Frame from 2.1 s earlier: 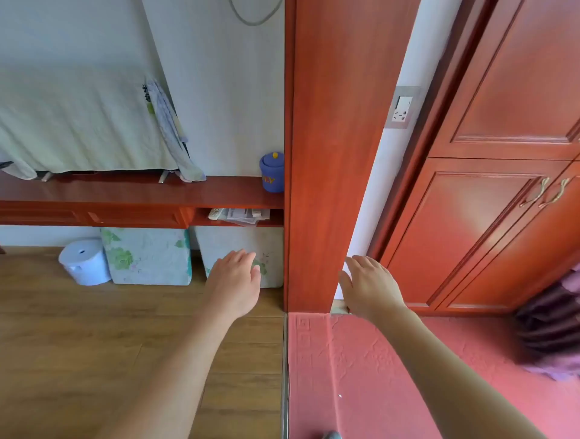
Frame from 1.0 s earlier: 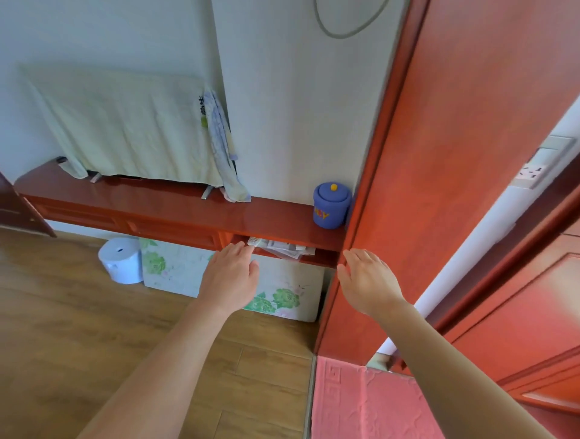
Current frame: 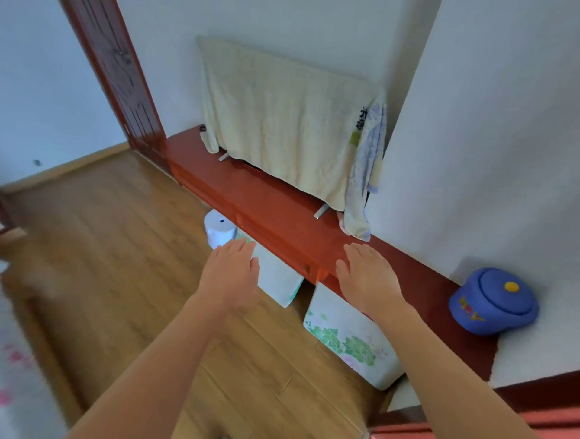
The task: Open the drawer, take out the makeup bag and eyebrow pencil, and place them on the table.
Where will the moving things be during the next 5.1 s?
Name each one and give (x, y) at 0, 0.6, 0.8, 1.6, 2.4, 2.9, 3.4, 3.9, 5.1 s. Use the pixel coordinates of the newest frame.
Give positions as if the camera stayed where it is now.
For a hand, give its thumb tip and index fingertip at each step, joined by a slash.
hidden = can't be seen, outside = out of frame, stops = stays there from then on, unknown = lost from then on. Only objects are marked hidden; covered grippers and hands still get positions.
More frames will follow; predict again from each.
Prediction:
left hand: (252, 254)/(249, 260) (155, 202)/(159, 192) (147, 187)/(154, 186) (106, 136)/(109, 132) (145, 108)/(151, 106) (160, 107)/(168, 109) (163, 125)/(172, 124) (171, 158)/(176, 158) (192, 188)/(190, 188)
right hand: (342, 258)/(347, 249) (226, 204)/(236, 205) (215, 186)/(223, 188) (169, 135)/(177, 140) (187, 119)/(193, 123) (186, 122)/(196, 127) (185, 145)/(192, 153) (190, 179)/(202, 186) (209, 203)/(213, 206)

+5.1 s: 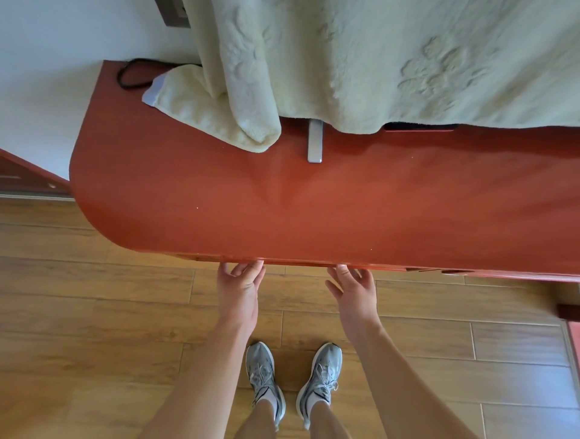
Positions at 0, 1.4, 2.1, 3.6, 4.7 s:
red wooden drawer: (301, 263) (305, 313) (303, 314) (305, 356) (305, 356)
cream makeup pouch with snap flap: hidden (246, 271) (246, 271) (246, 271) (250, 288)
left hand: (261, 260)/(236, 252) (253, 371)/(223, 348) (253, 380)/(219, 356) (261, 313)/(241, 269) (242, 301)/(221, 253)
right hand: (336, 266)/(344, 266) (338, 371)/(351, 363) (337, 381)/(353, 370) (345, 285)/(366, 234) (331, 252)/(342, 203)

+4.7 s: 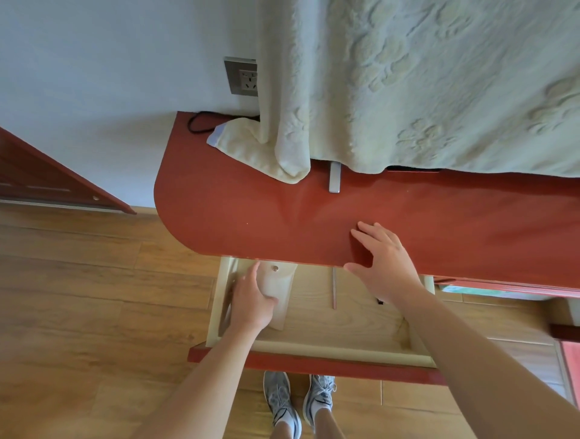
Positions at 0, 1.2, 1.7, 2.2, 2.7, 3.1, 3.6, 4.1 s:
cream makeup pouch with snap flap: (276, 290) (292, 310) (295, 291) (305, 227) (302, 219) (305, 219) (305, 214) (307, 215)
left hand: (273, 298)/(256, 259) (292, 310)/(273, 287) (296, 298)/(277, 268) (308, 231)/(289, 206) (301, 222)/(278, 195) (321, 248)/(304, 210) stops

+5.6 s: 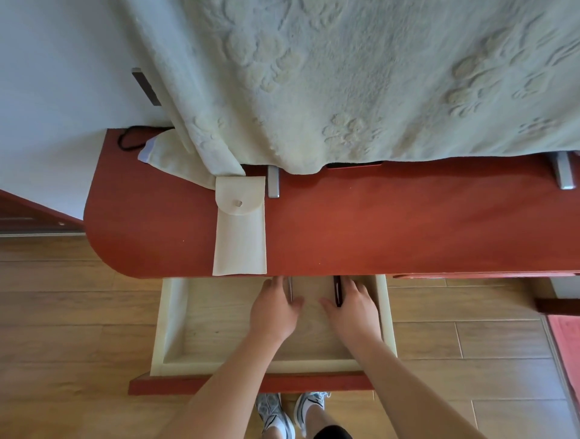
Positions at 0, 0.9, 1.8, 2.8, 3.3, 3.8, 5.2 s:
thin silver eyebrow pencil: (291, 288) (289, 284) (286, 305) (297, 238) (302, 217) (309, 215) (313, 216)
dark eyebrow pencil: (338, 290) (336, 286) (326, 308) (346, 241) (338, 216) stops
left hand: (302, 294)/(285, 273) (287, 288)/(288, 289) (272, 327)/(279, 319) (292, 256)/(290, 241) (304, 232)/(297, 219) (314, 230)/(309, 216) (323, 230)/(309, 213)
right hand: (323, 295)/(342, 274) (334, 289)/(334, 277) (339, 334)/(327, 324) (348, 259)/(347, 241) (341, 229)/(342, 220) (344, 226)/(349, 208) (334, 228)/(347, 212)

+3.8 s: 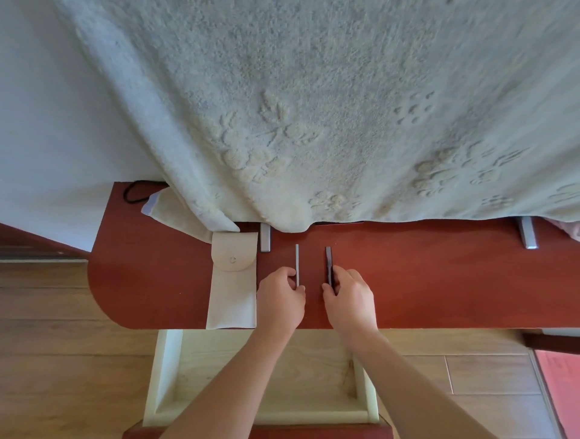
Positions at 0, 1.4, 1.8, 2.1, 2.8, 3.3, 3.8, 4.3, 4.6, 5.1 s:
red wooden drawer: (288, 396) (288, 396) (288, 396) (288, 396) (265, 384) (267, 380) (267, 367) (265, 354) (265, 347) (271, 326)
left hand: (301, 285)/(297, 271) (309, 285)/(297, 268) (306, 290)/(288, 264) (290, 333)/(269, 288) outside/(218, 408) outside/(207, 422) (208, 419)/(208, 395) (215, 373)/(188, 309) (215, 361)/(196, 306) (214, 331)/(197, 312)
right hand: (329, 282)/(334, 264) (319, 284)/(332, 267) (320, 288)/(341, 260) (304, 331)/(328, 296) outside/(298, 406) outside/(304, 425) (302, 416)/(302, 398) (296, 371)/(330, 314) (295, 359)/(330, 305) (314, 329)/(332, 309)

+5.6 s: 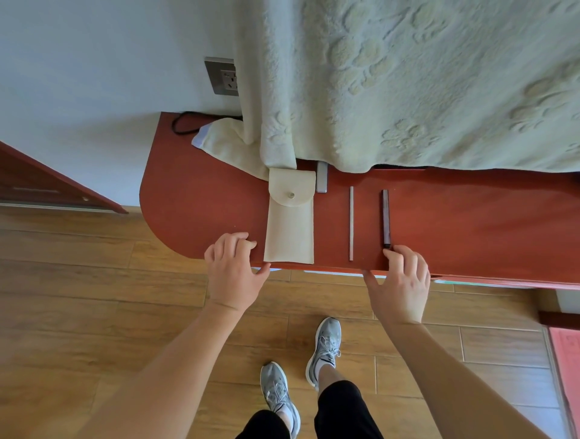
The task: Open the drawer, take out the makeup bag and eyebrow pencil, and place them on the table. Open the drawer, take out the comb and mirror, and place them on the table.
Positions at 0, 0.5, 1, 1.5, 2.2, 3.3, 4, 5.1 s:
red wooden drawer: (315, 269) (327, 272) stops
left hand: (266, 264)/(250, 248) (267, 275)/(253, 242) (262, 275)/(243, 230) (254, 287)/(247, 248) (460, 362)/(425, 302) outside outside outside
right hand: (369, 270)/(388, 254) (368, 276)/(387, 254) (356, 276)/(380, 240) (415, 310)/(428, 259) outside outside outside outside

